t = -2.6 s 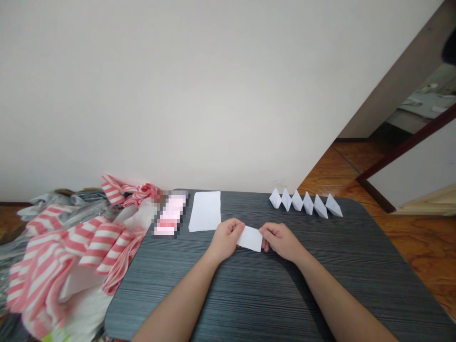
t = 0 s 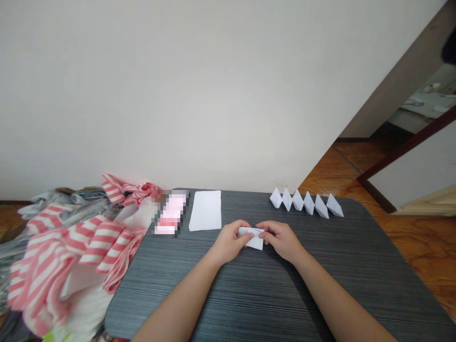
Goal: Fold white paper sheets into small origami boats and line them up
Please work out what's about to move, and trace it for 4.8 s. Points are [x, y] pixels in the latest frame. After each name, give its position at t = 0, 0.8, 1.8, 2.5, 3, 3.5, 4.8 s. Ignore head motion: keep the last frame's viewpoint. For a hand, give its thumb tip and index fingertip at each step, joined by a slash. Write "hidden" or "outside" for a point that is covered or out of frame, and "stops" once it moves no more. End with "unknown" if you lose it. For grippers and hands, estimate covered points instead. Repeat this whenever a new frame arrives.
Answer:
right hand: [260, 234]/[256, 230] [261, 231]/[259, 236] [262, 230]/[262, 237] [261, 232]/[262, 240] [260, 232]/[262, 240] [258, 234]/[259, 242] [260, 232]/[263, 240]

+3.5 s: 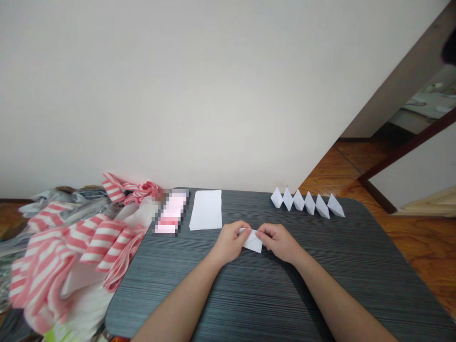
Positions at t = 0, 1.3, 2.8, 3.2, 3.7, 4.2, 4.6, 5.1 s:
folded white paper sheet: [253, 241] [253, 235] [253, 231] [251, 231] [251, 232] [251, 232] [252, 227] [251, 231]
left hand: [249, 230]/[252, 234] [253, 236]/[251, 226] [252, 233]/[251, 224] [251, 231]/[248, 223] [250, 230]/[248, 218] [250, 229]/[252, 223] [253, 232]/[255, 234] [251, 230]/[253, 240]
right hand: [258, 233]/[259, 241] [260, 232]/[264, 240] [264, 228]/[268, 239] [264, 228]/[267, 239] [264, 228]/[264, 237] [264, 233]/[255, 229] [264, 228]/[264, 235] [262, 231]/[254, 227]

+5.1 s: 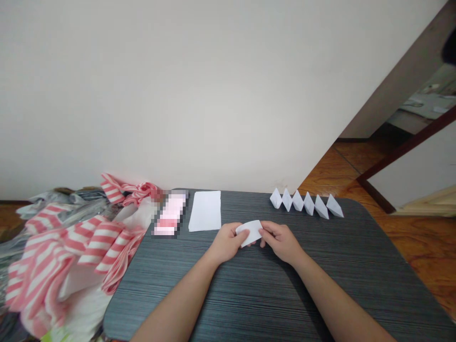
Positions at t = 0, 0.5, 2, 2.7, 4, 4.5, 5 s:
right hand: [261, 231]/[253, 228] [262, 235]/[250, 230] [262, 232]/[264, 243] [261, 233]/[262, 242] [259, 234]/[259, 242] stops

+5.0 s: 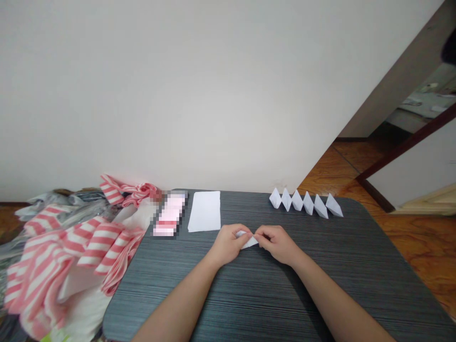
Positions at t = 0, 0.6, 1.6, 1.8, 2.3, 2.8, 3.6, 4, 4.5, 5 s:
left hand: [250, 234]/[253, 237] [247, 229]/[251, 237] [245, 227]/[248, 237] [246, 227]/[248, 236] [245, 225]/[248, 234] [248, 230]/[253, 229] [256, 244]/[259, 235] [254, 243]/[257, 233] [256, 243]/[254, 235] [253, 235]/[252, 241]
right hand: [257, 236]/[259, 245] [260, 233]/[262, 244] [266, 226]/[265, 237] [262, 231]/[266, 242] [266, 226]/[266, 237] [265, 228]/[267, 236] [265, 224]/[263, 231] [261, 231]/[258, 230] [261, 230]/[264, 231] [257, 233]/[259, 235]

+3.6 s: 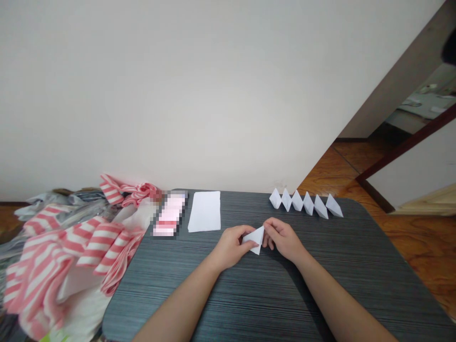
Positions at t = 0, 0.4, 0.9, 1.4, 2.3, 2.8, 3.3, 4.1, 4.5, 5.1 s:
folded white paper sheet: [255, 238] [254, 237] [257, 237] [256, 242] [251, 248] [254, 244] [253, 233] [250, 234] [251, 239] [254, 233]
left hand: [256, 244]/[259, 235] [255, 243]/[257, 233] [257, 244]/[255, 235] [253, 235]/[252, 242] [250, 230]/[251, 237] [253, 233]/[250, 241] [250, 231]/[250, 232] [251, 232]/[249, 232] [252, 235]/[252, 236] [252, 236]/[255, 229]
right hand: [265, 224]/[263, 231] [262, 231]/[258, 230] [261, 230]/[264, 232] [258, 233]/[259, 235] [257, 238]/[254, 241] [258, 234]/[257, 236] [260, 240]/[257, 229] [260, 240]/[258, 243] [260, 236]/[259, 241] [263, 229]/[261, 232]

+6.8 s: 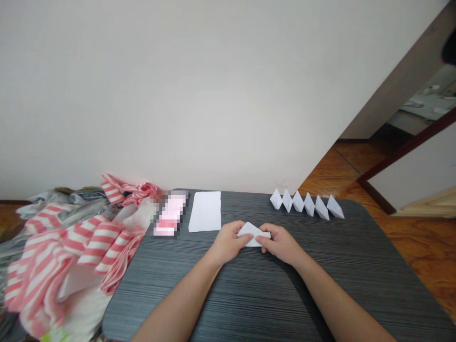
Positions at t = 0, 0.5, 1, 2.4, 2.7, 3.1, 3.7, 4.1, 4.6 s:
folded white paper sheet: [252, 235] [254, 234] [254, 235] [253, 228] [253, 226] [253, 225] [251, 229] stops
left hand: [252, 235]/[252, 235] [252, 234]/[252, 235] [253, 234]/[252, 237] [246, 226]/[248, 231] [244, 224]/[248, 229] [243, 222]/[247, 228] [253, 233]/[252, 231] [251, 233]/[252, 237] [250, 230]/[251, 234]
right hand: [258, 238]/[258, 239] [260, 235]/[264, 242] [258, 236]/[260, 243] [264, 230]/[263, 239] [266, 228]/[265, 239] [267, 226]/[265, 237] [263, 230]/[261, 241] stops

